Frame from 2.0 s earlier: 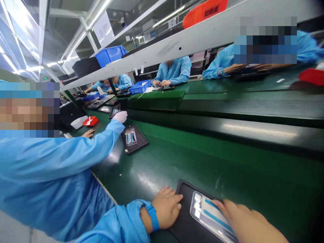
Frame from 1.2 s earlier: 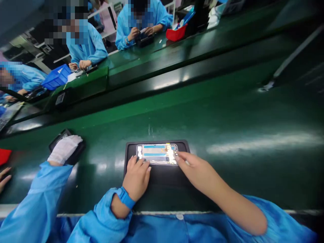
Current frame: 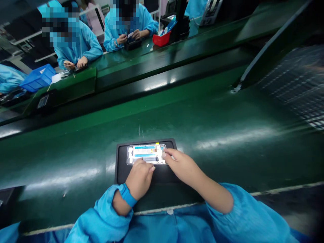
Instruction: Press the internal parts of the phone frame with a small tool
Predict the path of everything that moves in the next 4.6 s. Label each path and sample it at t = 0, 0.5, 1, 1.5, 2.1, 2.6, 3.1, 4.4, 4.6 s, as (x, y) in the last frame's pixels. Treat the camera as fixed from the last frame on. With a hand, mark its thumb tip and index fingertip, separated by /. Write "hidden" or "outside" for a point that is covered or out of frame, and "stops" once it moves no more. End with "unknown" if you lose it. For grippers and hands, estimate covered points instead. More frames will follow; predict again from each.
small cream-handled tool: hidden hidden (177, 184) (172, 162) (165, 160) stops
right hand: (164, 153)/(160, 152) (160, 160)/(156, 157) (160, 162)/(156, 157) (177, 146)/(175, 142) (170, 153)/(167, 148) stops

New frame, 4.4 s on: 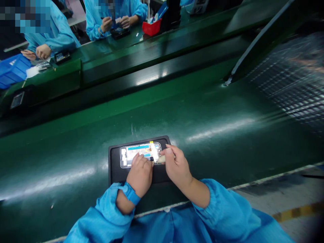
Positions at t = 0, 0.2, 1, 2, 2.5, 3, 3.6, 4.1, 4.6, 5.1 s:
small cream-handled tool: (161, 159) (161, 160) (159, 161) (161, 156) (161, 154) (160, 154) (156, 145) stops
left hand: (151, 164)/(153, 166) (150, 164)/(153, 165) (150, 164)/(153, 165) (151, 164)/(154, 164) (150, 154)/(151, 147) (147, 152)/(147, 154) (148, 153)/(151, 149) (147, 153)/(151, 150) stops
right hand: (166, 150)/(164, 146) (166, 151)/(163, 147) (165, 154)/(161, 150) (166, 144)/(163, 142) (168, 143)/(165, 140) (164, 141)/(161, 140) (161, 135)/(159, 134) (161, 137)/(159, 134) (159, 139)/(157, 135) (153, 141)/(149, 139)

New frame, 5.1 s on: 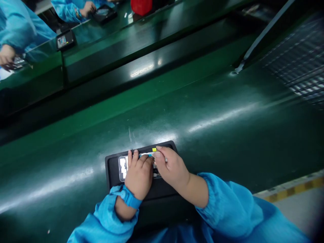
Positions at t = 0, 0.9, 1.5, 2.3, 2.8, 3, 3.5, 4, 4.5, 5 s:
right hand: (156, 153)/(150, 149) (163, 141)/(160, 138) (161, 147)/(157, 143) (165, 142)/(161, 139) (170, 139)/(164, 138) (170, 139)/(166, 138) (170, 140)/(165, 138) (168, 141)/(164, 138) (166, 142)/(162, 138) (165, 142)/(161, 138)

